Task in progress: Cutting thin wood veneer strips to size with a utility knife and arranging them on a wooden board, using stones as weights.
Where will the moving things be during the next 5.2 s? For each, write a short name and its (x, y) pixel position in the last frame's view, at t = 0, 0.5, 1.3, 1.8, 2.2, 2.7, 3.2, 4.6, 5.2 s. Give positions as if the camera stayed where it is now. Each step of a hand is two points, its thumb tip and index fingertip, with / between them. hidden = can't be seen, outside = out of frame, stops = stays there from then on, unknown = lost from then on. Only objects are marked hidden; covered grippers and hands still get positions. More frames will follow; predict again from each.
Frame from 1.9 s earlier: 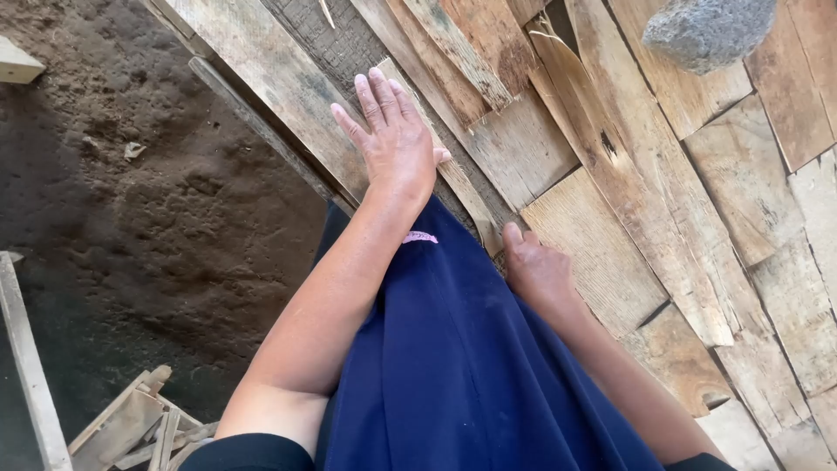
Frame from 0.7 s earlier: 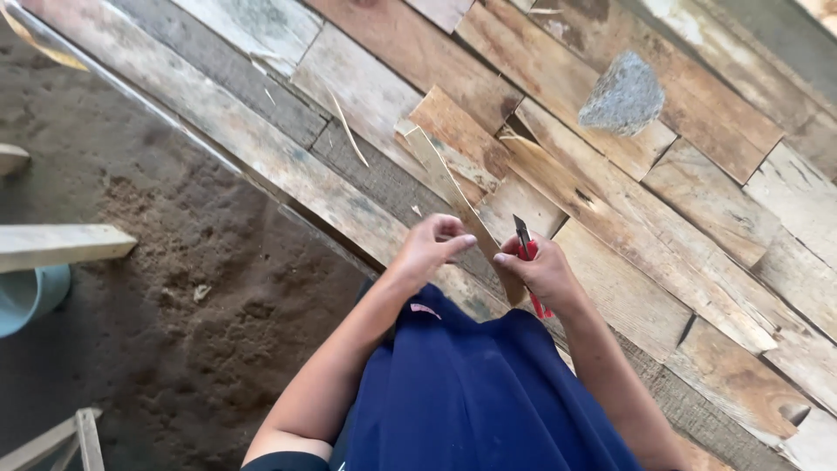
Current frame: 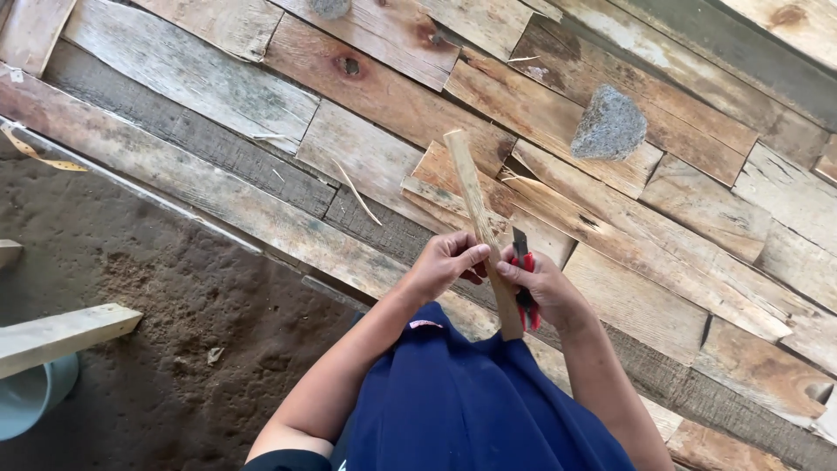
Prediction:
red utility knife: (524, 279) (518, 253) (545, 276) (584, 300) (557, 300) hidden hidden hidden hidden
narrow pale veneer strip: (484, 235) (490, 213) (534, 217) (530, 254) (496, 282) (461, 256) (464, 259) (484, 270) (488, 273)
paddle-shaped veneer offcut: hidden hidden (509, 231) (417, 226) (412, 227) (406, 206) (409, 217) (412, 232) (412, 232)
left hand: (490, 248)/(482, 259) (483, 235)/(477, 249) (523, 276)/(516, 277) (425, 241)/(390, 222) (442, 266)/(452, 257) (452, 244)/(444, 245) (444, 251)/(450, 244) (458, 255)/(453, 240) (452, 255)/(453, 240)
right hand: (493, 268)/(496, 268) (494, 249)/(502, 252) (520, 273)/(526, 278) (562, 310)/(561, 309) (542, 304)/(552, 296) (473, 278)/(479, 276) (482, 275)/(481, 274) (519, 294)/(518, 293) (543, 306)/(540, 306)

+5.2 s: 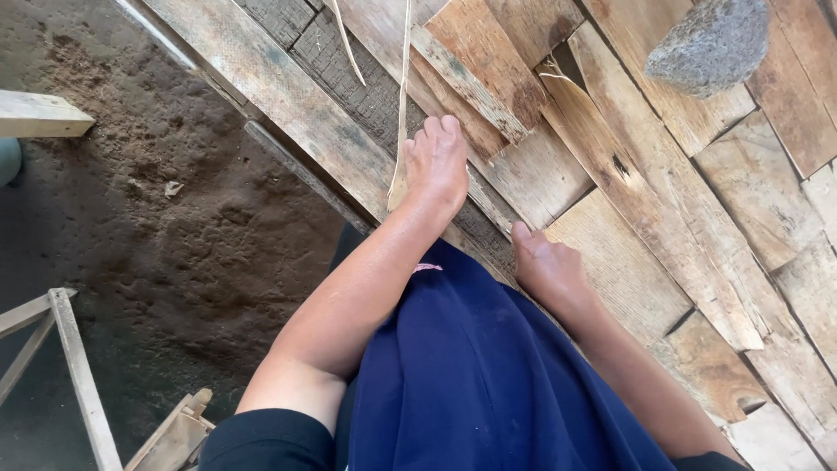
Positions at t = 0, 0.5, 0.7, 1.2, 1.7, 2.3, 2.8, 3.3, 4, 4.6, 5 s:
red utility knife: hidden hidden hidden hidden hidden hidden hidden (642, 323) (628, 356) (597, 355) (597, 355)
narrow pale veneer strip: (479, 194) (484, 193) (483, 195) (492, 211) (494, 214) (496, 219) (498, 219) (495, 215) (494, 207) (539, 205) (515, 134)
left hand: (444, 159)/(451, 140) (443, 160)/(452, 140) (443, 162)/(453, 141) (459, 183)/(468, 166) (492, 217)/(473, 169) (490, 216)/(472, 166) (485, 213)/(470, 163) (489, 215)/(470, 162) (493, 219)/(502, 217) (539, 208)/(548, 207) (515, 138)/(528, 138)
right hand: (526, 250)/(523, 249) (545, 264)/(539, 265) (552, 266)/(546, 267) (551, 279)/(554, 276) (525, 255)/(533, 254) (536, 267)/(537, 265) (553, 277)/(550, 273) (565, 283)/(562, 282) (568, 307)/(588, 298) (582, 241)/(589, 232) (610, 235)/(611, 234)

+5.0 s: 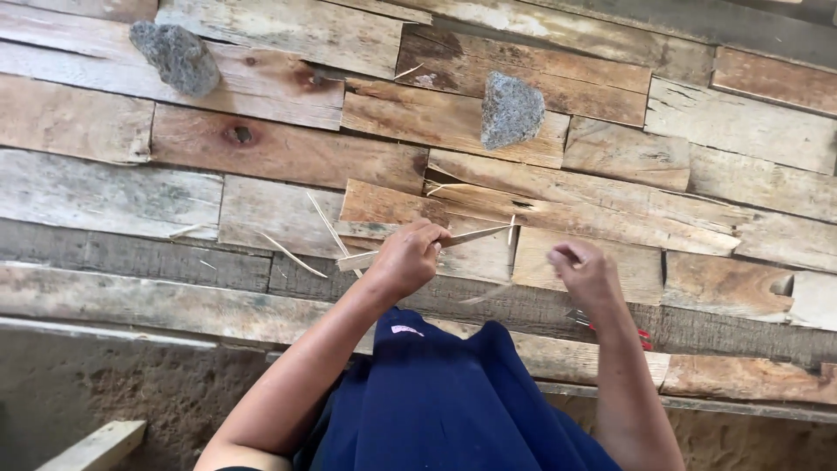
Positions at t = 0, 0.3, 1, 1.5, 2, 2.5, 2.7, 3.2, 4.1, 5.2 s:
narrow pale veneer strip: (438, 243) (450, 236) (476, 176) (506, 90) (491, 29) (485, 32) (486, 36) (485, 38) (474, 38) (483, 37)
thin straight veneer trimming: (488, 293) (545, 282) stops
left hand: (439, 246)/(448, 239) (446, 241)/(458, 238) (480, 180)/(489, 167) (501, 91)/(511, 80) (411, 42)/(423, 8) (424, 41)/(434, 8) (422, 43)/(434, 20) (419, 45)/(433, 17) (440, 51)/(447, 13) (451, 50)/(456, 18)
right hand: (547, 257)/(548, 255) (527, 258)/(525, 250) (554, 195)/(558, 175) (561, 95)/(557, 92) (562, 46)/(560, 47) (556, 42)/(556, 46) (559, 50)/(557, 42) (564, 62)/(562, 52) (541, 66)/(548, 49) (556, 69)/(560, 41)

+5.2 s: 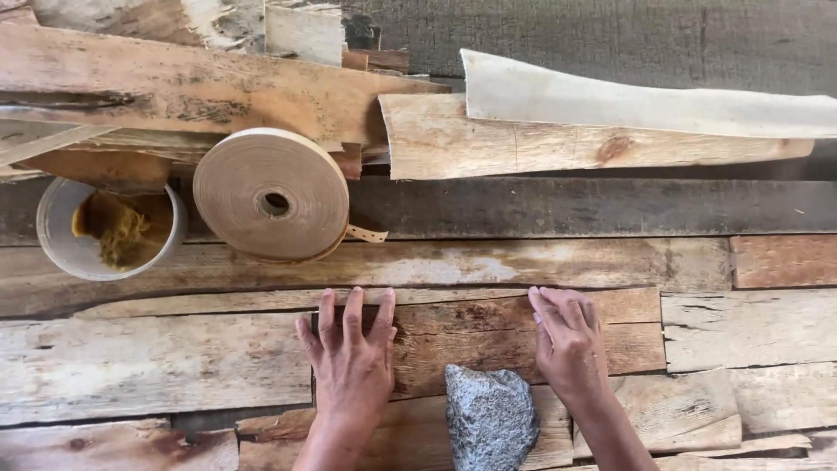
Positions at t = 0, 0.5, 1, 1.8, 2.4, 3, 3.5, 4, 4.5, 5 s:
narrow pale veneer strip: (432, 296) (427, 296) (435, 296) (446, 351) hidden hidden hidden hidden hidden hidden
left hand: (390, 333)/(389, 294) (400, 337)/(390, 294) (398, 328)/(392, 296) outside outside outside outside outside outside outside
right hand: (537, 315)/(536, 287) (528, 327)/(522, 290) (570, 313)/(569, 282) outside outside outside outside outside outside outside

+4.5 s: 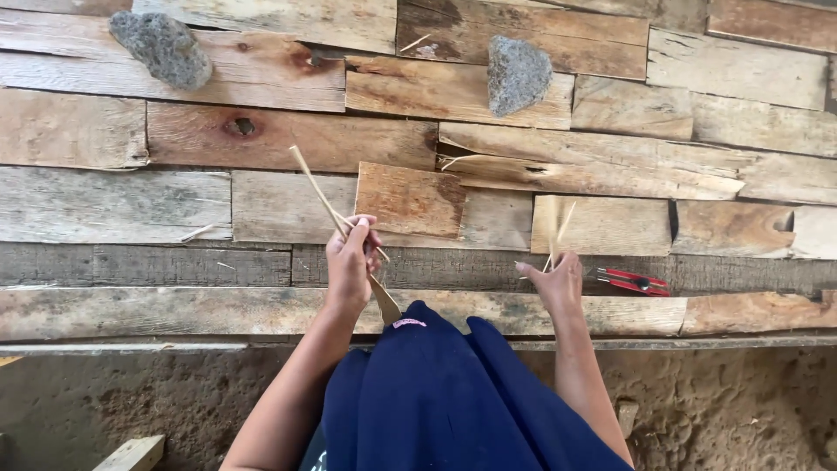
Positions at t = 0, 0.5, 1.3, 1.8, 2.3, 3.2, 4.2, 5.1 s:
red utility knife: (633, 281) (633, 281) (633, 281) (633, 281) (633, 281) (633, 281) (633, 283) (508, 199)
paddle-shaped veneer offcut: (345, 235) (398, 238) (558, 272) hidden hidden hidden hidden hidden
thin curved wood sliver: (361, 235) (418, 241) hidden hidden hidden hidden hidden hidden
short speckled veneer scrap: (555, 235) (551, 237) (574, 254) (524, 350) hidden hidden hidden hidden
thin straight veneer trimming: (561, 233) (553, 248) hidden hidden hidden hidden hidden hidden
left hand: (363, 222)/(372, 221) (406, 224)/(416, 224) (591, 274)/(572, 245) (555, 389)/(537, 392) (436, 311)/(435, 294) (426, 317)/(408, 299) (400, 215)/(347, 190) (415, 211)/(392, 176)
right hand: (515, 271)/(554, 267) (547, 269)/(554, 274) (560, 279)/(548, 269) (538, 363)/(530, 352) (529, 337)/(527, 338) (517, 334)/(511, 301) (632, 297)/(620, 274) (499, 213)/(497, 197)

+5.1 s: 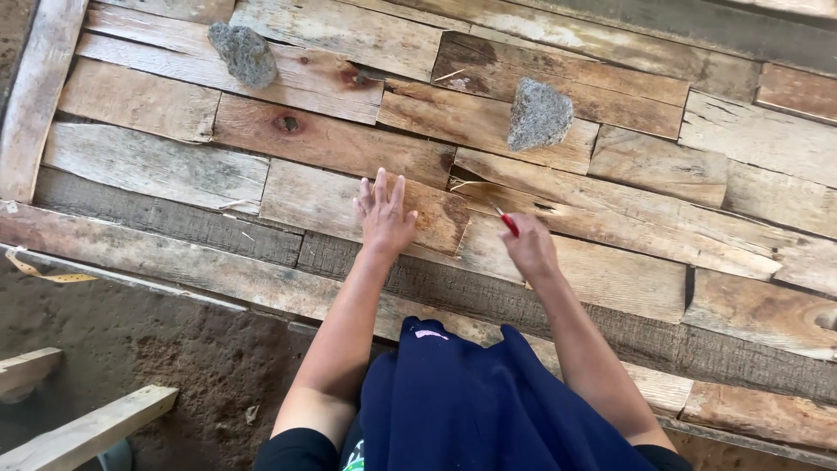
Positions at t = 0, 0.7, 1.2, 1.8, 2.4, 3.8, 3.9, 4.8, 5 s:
red utility knife: (510, 225) (548, 292) (519, 275) (512, 272) (469, 222) (447, 65) (446, 70) (498, 259) (518, 265)
orange-brown rectangular veneer piece: (421, 213) (416, 212) (414, 210) (416, 208) (419, 208) (415, 192) (413, 192) (405, 236) (422, 257)
left hand: (414, 217)/(401, 182) (476, 249)/(477, 230) (479, 250)/(479, 224) (474, 242)/(477, 215) (385, 207)/(371, 189) (398, 153)/(397, 162) (399, 154)/(396, 166) (378, 197)/(375, 211) (389, 217)/(388, 229)
right hand: (499, 237)/(501, 221) (533, 297)/(543, 296) (510, 281)/(513, 268) (504, 276)/(508, 263) (446, 233)/(468, 224) (447, 77)/(448, 63) (450, 81)/(451, 73) (494, 272)/(484, 272) (488, 270)/(503, 249)

